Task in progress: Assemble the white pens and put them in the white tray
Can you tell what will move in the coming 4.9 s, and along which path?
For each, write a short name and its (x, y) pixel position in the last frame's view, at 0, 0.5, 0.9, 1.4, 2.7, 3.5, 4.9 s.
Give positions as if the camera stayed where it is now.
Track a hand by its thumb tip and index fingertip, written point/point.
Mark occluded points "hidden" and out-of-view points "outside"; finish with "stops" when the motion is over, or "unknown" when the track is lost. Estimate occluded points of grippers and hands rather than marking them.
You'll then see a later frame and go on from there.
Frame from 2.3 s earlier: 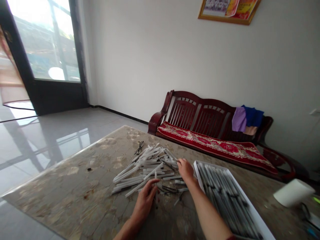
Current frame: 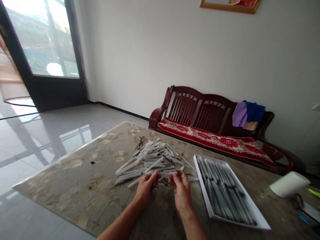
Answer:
white pen barrel: (154, 174) (157, 175) (158, 178) (162, 185) (196, 182) hidden hidden
left hand: (158, 172)/(159, 173) (158, 172)/(159, 174) (161, 177)/(161, 178) (163, 180)/(163, 181) (166, 182)/(165, 179) (163, 179)/(162, 177) (156, 171)/(156, 174)
right hand: (174, 173)/(175, 172) (170, 176)/(170, 175) (168, 179)/(167, 185) (169, 181)/(170, 189) (207, 172)/(202, 169) (191, 160)/(190, 160) (174, 161)/(171, 160)

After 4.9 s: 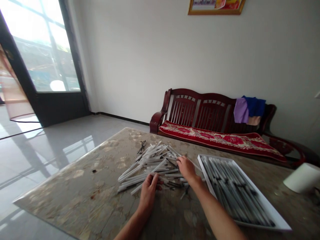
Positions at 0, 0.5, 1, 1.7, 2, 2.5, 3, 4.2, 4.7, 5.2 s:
white pen barrel: (154, 175) (153, 175) (150, 175) (158, 179) (158, 178) (152, 175) (156, 176) (162, 180) stops
thin pen refill: hidden (180, 159) (171, 179) hidden hidden hidden hidden hidden hidden hidden
left hand: (160, 174)/(160, 178) (157, 173)/(157, 175) (152, 171)/(153, 176) (161, 177)/(159, 178) (164, 179)/(163, 180) (160, 175)/(159, 174) (160, 175)/(159, 175) (165, 180)/(163, 179) stops
right hand: (177, 163)/(175, 163) (182, 162)/(181, 161) (178, 182)/(173, 181) (175, 180)/(171, 179) (172, 169)/(165, 163) (187, 161)/(182, 162) (176, 175)/(175, 175) (175, 180)/(170, 178) (174, 180)/(173, 187) (174, 180)/(173, 189)

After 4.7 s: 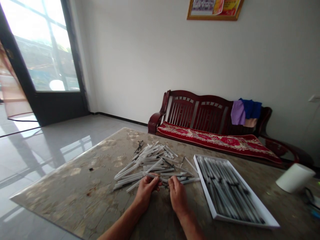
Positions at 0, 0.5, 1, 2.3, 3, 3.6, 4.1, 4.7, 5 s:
white pen barrel: (158, 178) (158, 179) (158, 179) (147, 173) (152, 174) (159, 177) (187, 172) hidden hidden
left hand: (160, 177)/(158, 177) (160, 178)/(158, 178) (160, 178)/(159, 178) (154, 171)/(154, 173) (154, 171)/(155, 174) (158, 176)/(158, 177) (163, 183)/(163, 180) (165, 188)/(167, 188) (165, 189)/(168, 191)
right hand: (169, 179)/(168, 185) (169, 178)/(168, 187) (168, 179)/(168, 187) (174, 157)/(173, 157) (170, 174)/(165, 174) (164, 179)/(165, 180) (195, 167)/(194, 170) (214, 184)/(213, 179) (184, 172)/(182, 172)

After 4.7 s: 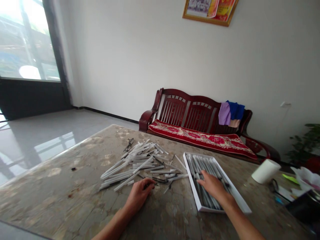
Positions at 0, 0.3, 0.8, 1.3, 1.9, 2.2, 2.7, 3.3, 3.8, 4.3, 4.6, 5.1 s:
white pen barrel: hidden hidden hidden (146, 178) (136, 172) (135, 172) (139, 171) (143, 173) (139, 171) (140, 171) (140, 171) (143, 173)
thin pen refill: hidden hidden hidden hidden hidden (156, 160) (157, 169) (156, 173) hidden hidden hidden hidden
left hand: (154, 185)/(156, 185) (154, 186)/(157, 188) (151, 181)/(154, 179) (148, 178)/(150, 179) (142, 169)/(142, 171) (140, 169)/(140, 171) (143, 168)/(141, 170) (146, 173)/(146, 173) (141, 169)/(140, 170) (142, 169)/(141, 171) (144, 170)/(143, 170) (146, 172)/(146, 171)
right hand: (200, 179)/(200, 175) (173, 169)/(171, 169) (159, 168)/(157, 167) (160, 168)/(157, 168) (155, 170)/(152, 171) (161, 168)/(157, 168) (168, 166)/(166, 168) (160, 173)/(159, 173) (166, 164)/(162, 163) (155, 155)/(152, 158) (157, 159)/(154, 158) (155, 172)/(155, 171)

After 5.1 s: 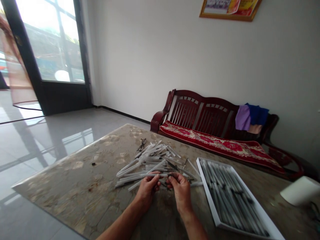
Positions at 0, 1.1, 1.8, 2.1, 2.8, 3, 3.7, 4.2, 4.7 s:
white pen barrel: (157, 176) (160, 179) (160, 180) (160, 180) (160, 181) (160, 180) (160, 179) (151, 172) (149, 172)
left hand: (160, 175)/(159, 174) (163, 179)/(162, 178) (164, 180)/(163, 180) (164, 180)/(163, 180) (165, 181)/(162, 181) (164, 180)/(162, 181) (161, 184)/(162, 174) (158, 174)/(158, 173) (156, 170)/(155, 172)
right hand: (169, 176)/(169, 175) (171, 180)/(169, 186) (172, 180)/(170, 187) (171, 180)/(170, 188) (171, 180)/(170, 190) (171, 180)/(169, 190) (174, 184)/(174, 196) (176, 161)/(173, 161) (173, 160)/(170, 160)

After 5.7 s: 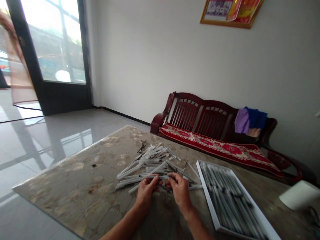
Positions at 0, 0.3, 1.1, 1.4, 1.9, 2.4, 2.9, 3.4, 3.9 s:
white pen barrel: (157, 177) (163, 181) (250, 192) (253, 213) hidden hidden hidden hidden hidden
left hand: (160, 177)/(159, 177) (160, 178)/(159, 178) (167, 188)/(167, 185) (168, 189)/(168, 187) (168, 191)/(170, 195) (163, 187)/(167, 179) (157, 179)/(159, 179) (157, 177)/(155, 178) (158, 178)/(157, 178)
right hand: (167, 176)/(167, 176) (168, 178)/(168, 180) (244, 186)/(244, 190) (249, 203)/(249, 205) (189, 178)/(187, 178) (173, 178)/(172, 177) (172, 183)/(170, 183) (169, 186)/(166, 180) (175, 179)/(172, 178)

